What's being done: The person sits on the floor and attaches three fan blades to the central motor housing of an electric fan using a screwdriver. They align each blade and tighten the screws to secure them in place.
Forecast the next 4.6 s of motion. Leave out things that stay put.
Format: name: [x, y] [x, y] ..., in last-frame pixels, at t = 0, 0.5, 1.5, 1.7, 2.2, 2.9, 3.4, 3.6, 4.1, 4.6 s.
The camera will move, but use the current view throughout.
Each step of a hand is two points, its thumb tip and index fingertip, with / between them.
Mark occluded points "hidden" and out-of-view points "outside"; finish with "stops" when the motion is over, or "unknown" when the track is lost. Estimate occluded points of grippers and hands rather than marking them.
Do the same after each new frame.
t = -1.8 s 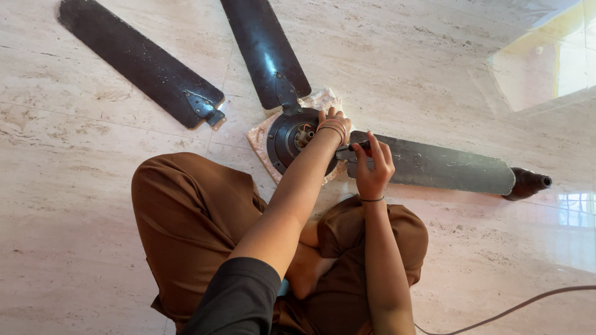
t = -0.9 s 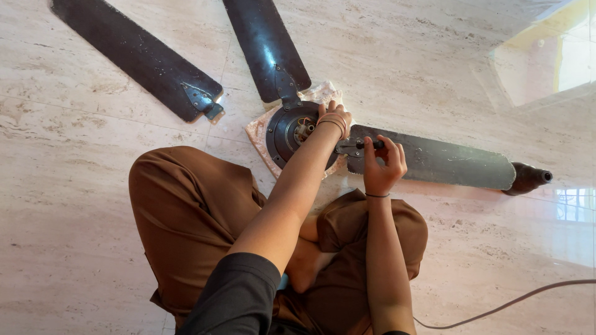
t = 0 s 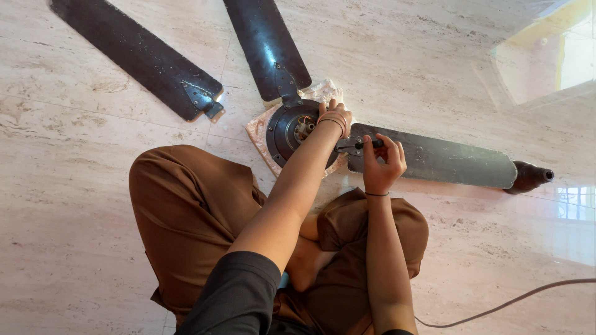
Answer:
black-handled screwdriver: [366, 144] [356, 141] [354, 140] [353, 140] [353, 143] [352, 146] [352, 151] [358, 148] hidden hidden
left hand: [339, 133]/[343, 127] [340, 133]/[345, 124] [339, 134]/[344, 123] [341, 132]/[345, 122] [342, 128]/[344, 121] [336, 128]/[342, 121] [340, 122]/[340, 121] [346, 116]/[348, 111] [366, 148]/[364, 143] [380, 135]/[375, 137]
right hand: [367, 137]/[377, 135] [365, 139]/[370, 125] [359, 137]/[363, 124] [361, 140]/[359, 121] [365, 145]/[359, 131] [361, 147]/[358, 136] [357, 148]/[358, 143] [362, 145]/[364, 142] [354, 147]/[373, 136] [349, 148]/[354, 148]

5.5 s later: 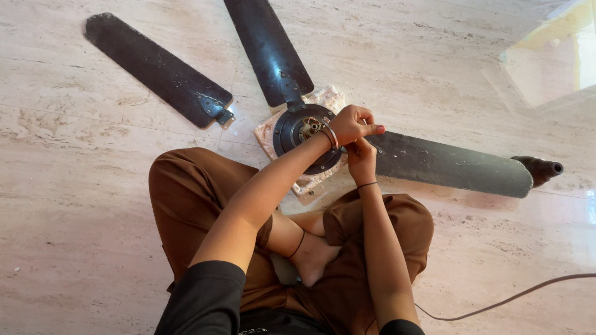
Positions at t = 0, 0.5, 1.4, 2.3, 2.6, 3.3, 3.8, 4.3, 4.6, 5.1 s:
left hand: [383, 130]/[365, 133] [385, 121]/[371, 134] [375, 128]/[367, 133] [383, 127]/[375, 132] [378, 124]/[372, 129] [368, 114]/[366, 124] [370, 131]/[363, 145] [328, 139]/[325, 123] [330, 144]/[329, 132] [330, 145]/[330, 135]
right hand: [348, 142]/[348, 139] [347, 147]/[350, 148] [345, 149]/[346, 146] [351, 143]/[353, 143] [348, 145]/[352, 144] [357, 151]/[358, 137] [345, 154]/[343, 148] [358, 151]/[358, 141] [355, 146]/[357, 138] [351, 144]/[354, 137]

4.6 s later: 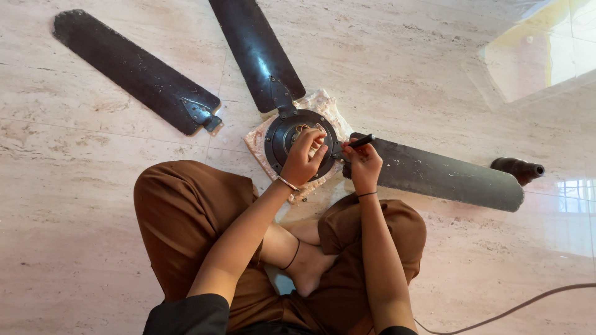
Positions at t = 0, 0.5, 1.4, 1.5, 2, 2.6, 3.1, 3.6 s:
left hand: [326, 148]/[324, 135] [326, 150]/[326, 139] [345, 148]/[342, 138] [357, 143]/[354, 134] [369, 120]/[356, 143] [377, 132]/[359, 150] [377, 127]/[373, 136] [356, 115]/[354, 125]
right hand: [350, 148]/[351, 140] [346, 146]/[349, 139] [344, 147]/[344, 143] [345, 148]/[347, 145] [340, 158]/[345, 153] [343, 156]/[346, 153] [348, 146]/[344, 142] [369, 143]/[368, 138]

